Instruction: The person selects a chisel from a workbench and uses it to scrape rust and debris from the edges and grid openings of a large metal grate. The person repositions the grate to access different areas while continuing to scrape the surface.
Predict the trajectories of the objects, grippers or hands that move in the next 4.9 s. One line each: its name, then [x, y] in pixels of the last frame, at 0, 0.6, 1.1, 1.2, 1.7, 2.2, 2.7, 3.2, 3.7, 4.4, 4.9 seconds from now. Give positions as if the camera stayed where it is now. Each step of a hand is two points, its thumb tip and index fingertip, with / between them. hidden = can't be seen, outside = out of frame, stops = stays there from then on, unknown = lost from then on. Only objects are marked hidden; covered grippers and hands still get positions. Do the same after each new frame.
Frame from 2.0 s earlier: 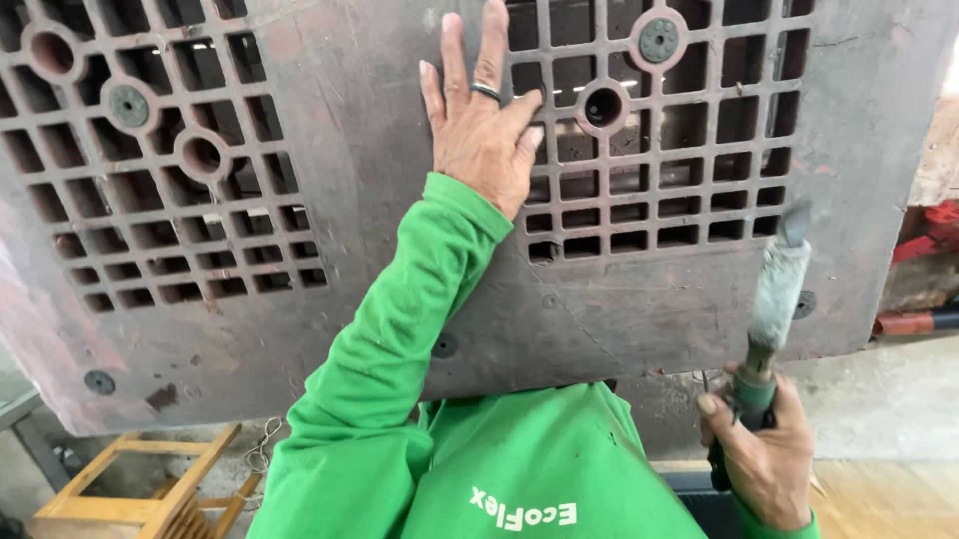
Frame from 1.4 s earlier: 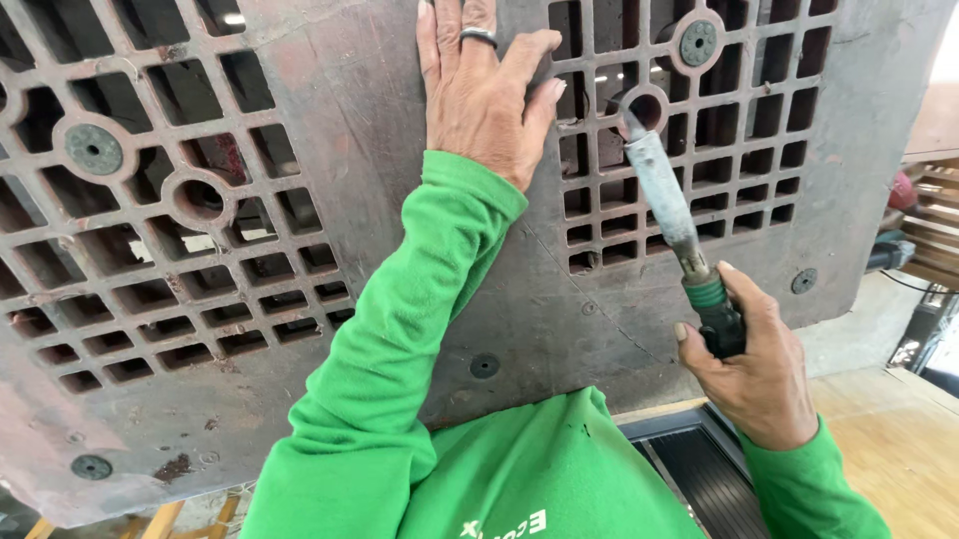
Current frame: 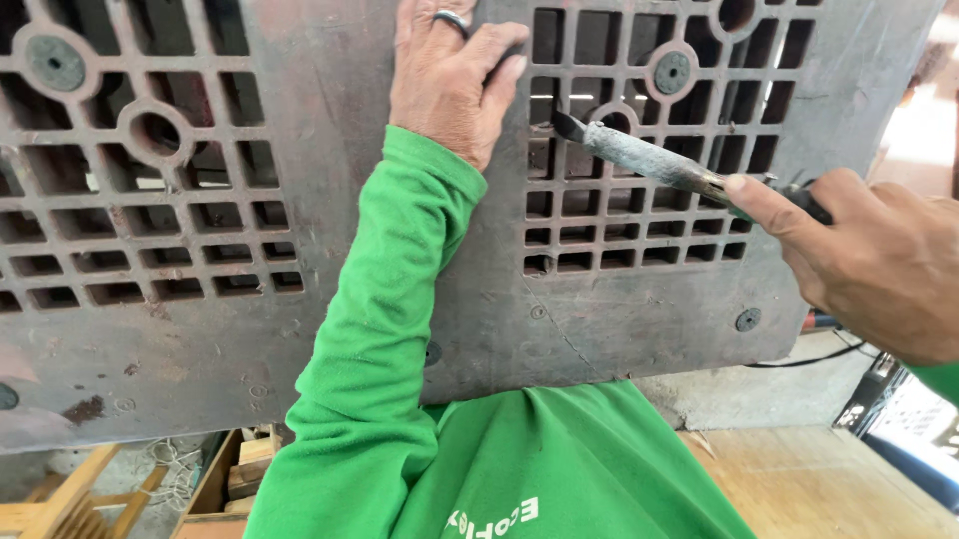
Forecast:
green-handled soldering iron with chisel tip: [710, 184] [685, 199] [695, 180] [694, 180] [694, 160] [711, 156] [725, 179] [687, 173] [703, 153] [708, 143] [705, 153]
left hand: [517, 59]/[515, 26] [512, 60]/[512, 39] [505, 63]/[502, 40] [501, 63]/[498, 40] [498, 63]/[494, 41] [503, 53]/[496, 34] [495, 45]/[491, 23] stops
right hand: [789, 244]/[740, 192] [734, 245]/[724, 184] [752, 217]/[727, 165] [750, 211]/[723, 161] [759, 196]/[726, 142] [770, 212]/[747, 152] [777, 231]/[766, 168] [736, 218]/[713, 154] [750, 194]/[726, 134] [758, 176]/[728, 127] [762, 196]/[732, 139]

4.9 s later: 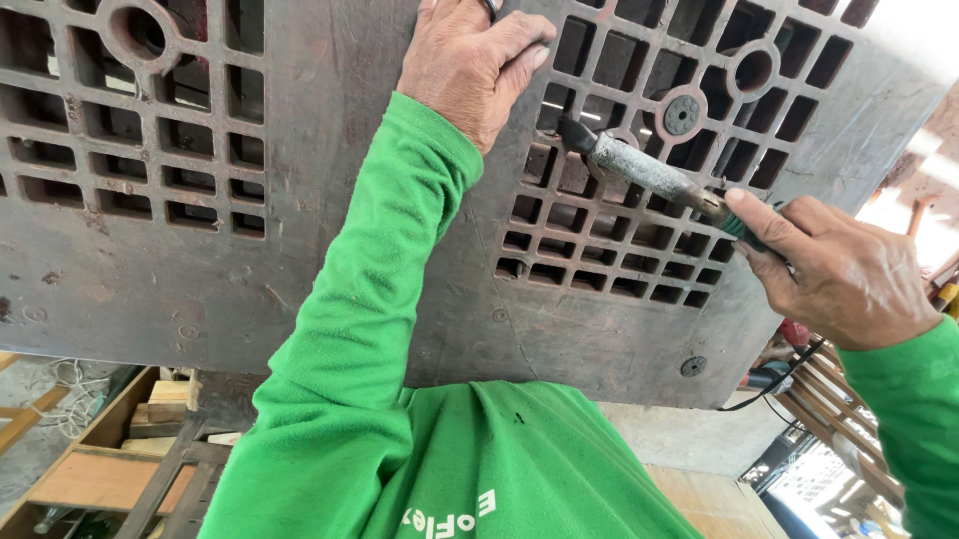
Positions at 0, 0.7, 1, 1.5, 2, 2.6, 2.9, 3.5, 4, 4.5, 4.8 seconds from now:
green-handled soldering iron with chisel tip: [707, 205] [689, 237] [647, 268] [635, 276] [652, 273] [652, 278] [620, 284] [587, 290] [580, 288] [596, 294] [602, 297]
left hand: [539, 54]/[543, 28] [539, 44]/[542, 26] [536, 46]/[536, 23] [527, 47]/[528, 21] [519, 51]/[527, 17] [519, 47]/[526, 18] [517, 50]/[523, 22] stops
right hand: [750, 258]/[736, 197] [722, 307]/[723, 231] [658, 336]/[676, 255] [650, 357]/[667, 268] [675, 356]/[678, 270] [680, 364]/[683, 280] [630, 362]/[652, 284] [580, 367]/[618, 283] [574, 363]/[608, 280] [588, 371]/[621, 281] [599, 379]/[632, 290]

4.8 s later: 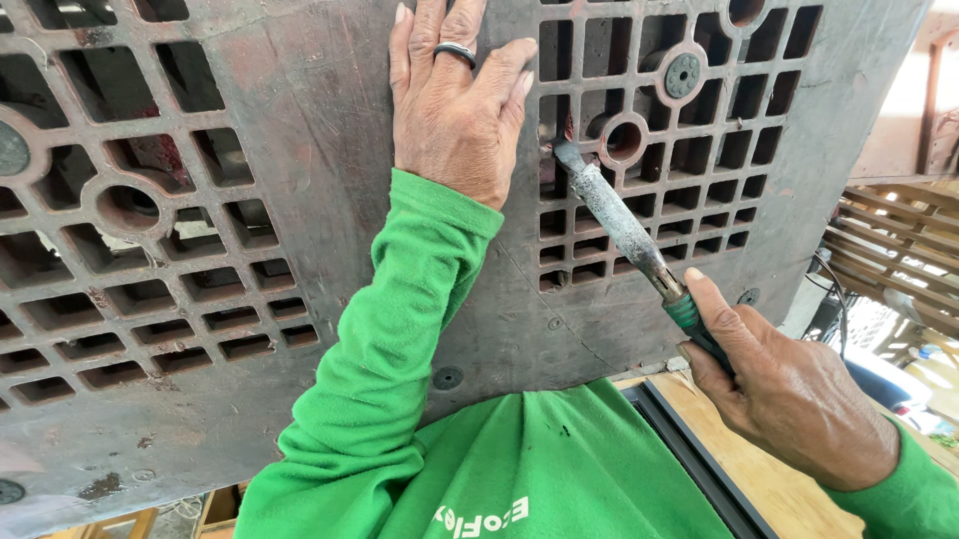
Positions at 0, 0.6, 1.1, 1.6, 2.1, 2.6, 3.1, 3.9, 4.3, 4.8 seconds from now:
green-handled soldering iron with chisel tip: [665, 284] [646, 293] [639, 295] [642, 294] [702, 262] [770, 187] [786, 105] [785, 85] [768, 115] [765, 116]
left hand: [518, 74]/[521, 42] [521, 75]/[524, 42] [522, 73]/[525, 41] [529, 75]/[530, 47] [530, 71]/[533, 37] [540, 70]/[537, 32] [545, 63]/[539, 30] [543, 67]/[539, 33] stops
right hand: [684, 365]/[697, 271] [663, 368]/[671, 274] [659, 368]/[670, 284] [659, 369]/[671, 282] [738, 329]/[729, 253] [831, 231]/[801, 171] [858, 136]/[814, 91] [851, 122]/[807, 79] [840, 143]/[802, 96] [842, 159]/[807, 100]

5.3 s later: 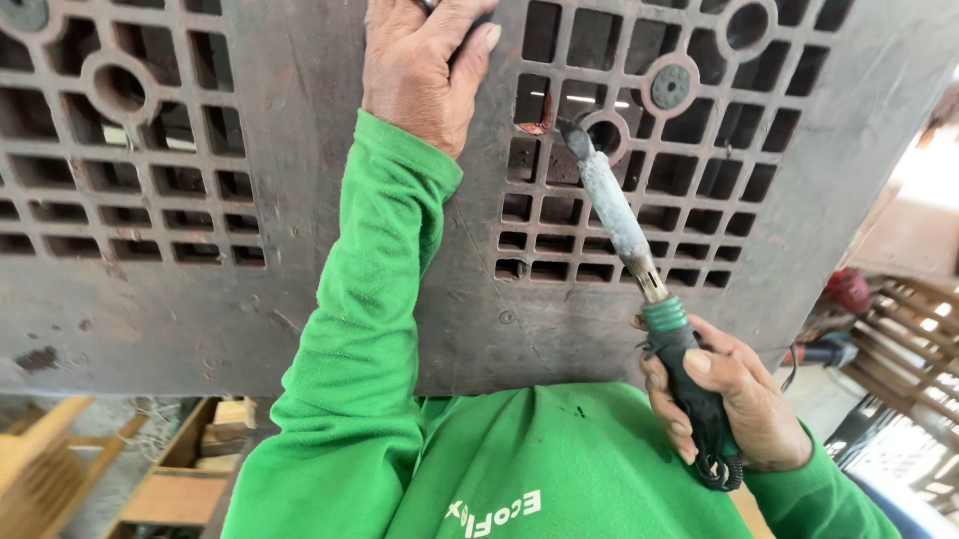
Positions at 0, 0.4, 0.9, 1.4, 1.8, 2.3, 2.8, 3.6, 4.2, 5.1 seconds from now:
green-handled soldering iron with chisel tip: [649, 281] [618, 285] [578, 295] [606, 275] [609, 287] [598, 281] [621, 288] [718, 205] [703, 194] [678, 235]
left hand: [491, 36]/outside [495, 35]/outside [496, 37]/[493, 1] [497, 40]/[491, 6] [499, 40]/[495, 4] [495, 39]/[488, 4] [496, 40]/[491, 7] [487, 49]/[479, 11] stops
right hand: [698, 357]/[651, 328] [668, 347]/[598, 325] [629, 355]/[563, 333] [653, 340]/[592, 312] [654, 338]/[596, 312] [660, 341]/[586, 317] [629, 385]/[660, 288] [770, 271]/[754, 222] [793, 288]/[743, 190] [744, 333]/[731, 243]

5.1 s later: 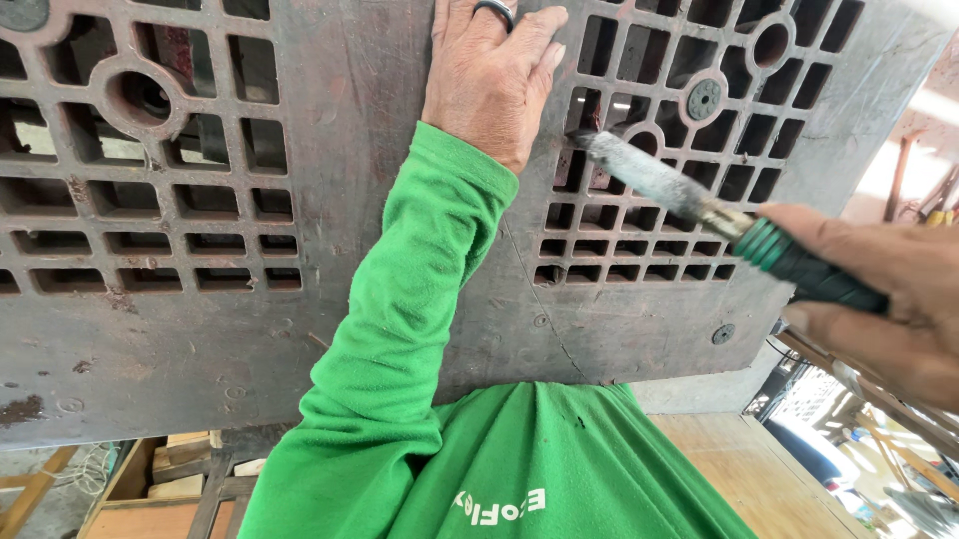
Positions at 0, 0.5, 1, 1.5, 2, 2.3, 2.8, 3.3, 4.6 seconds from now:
green-handled soldering iron with chisel tip: [730, 225] [662, 275] [655, 279] [657, 282] [652, 279] [663, 281] [685, 241] [704, 250] [752, 219]
left hand: [556, 47]/[554, 9] [557, 42]/[553, 1] [563, 35]/[564, 5] [559, 36]/[566, 15] [556, 40]/[562, 16] [571, 178]/[568, 148] [595, 298]/[595, 272] [596, 292]/[592, 248] [604, 293]/[597, 250]
right hand: [800, 314]/[780, 231] [674, 357]/[694, 262] [712, 344]/[634, 308] [701, 345]/[635, 306] [697, 340]/[631, 301] [709, 336]/[640, 301] [728, 307]/[704, 263] [760, 313]/[743, 255] [814, 269]/[792, 219]

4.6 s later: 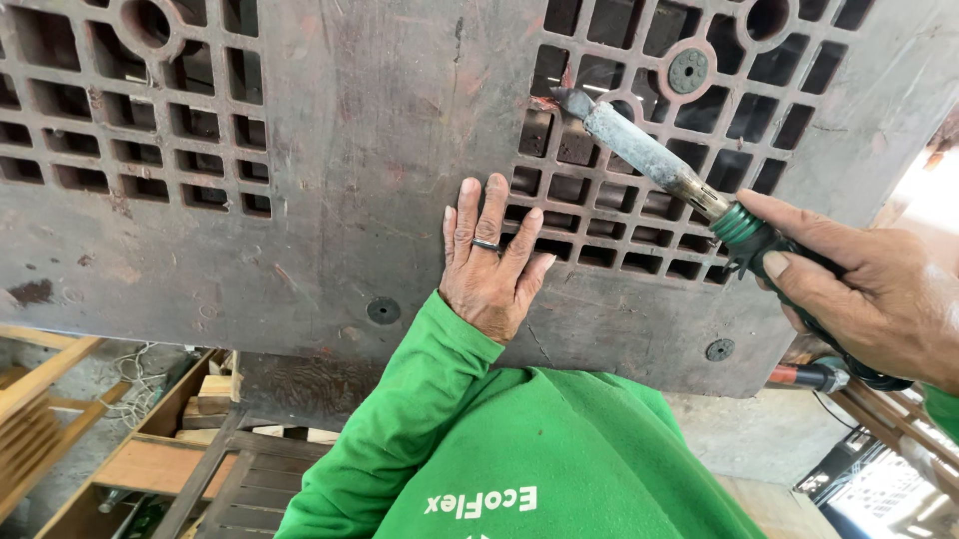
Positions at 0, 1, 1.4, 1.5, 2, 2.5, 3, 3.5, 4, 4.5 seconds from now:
green-handled soldering iron with chisel tip: [710, 204] [738, 190] [745, 160] [750, 166] [786, 123] [753, 153] [652, 245] [625, 256] [689, 324] [624, 357]
left hand: [548, 264]/[538, 213] [552, 262]/[543, 222] [553, 258]/[542, 219] [554, 257]/[542, 219] [554, 257]/[544, 222] [551, 253]/[540, 217] [547, 255]/[537, 221] [543, 257]/[531, 228] [493, 235]/[500, 214] [483, 235]/[490, 216]
right hand: [769, 261]/[754, 207] [812, 245]/[779, 182] [834, 228]/[793, 157] [827, 235]/[794, 153] [818, 127]/[894, 192] [815, 238]/[798, 155] [690, 329]/[675, 254] [647, 339]/[650, 266] [692, 412]/[707, 333] [642, 433]/[646, 366]

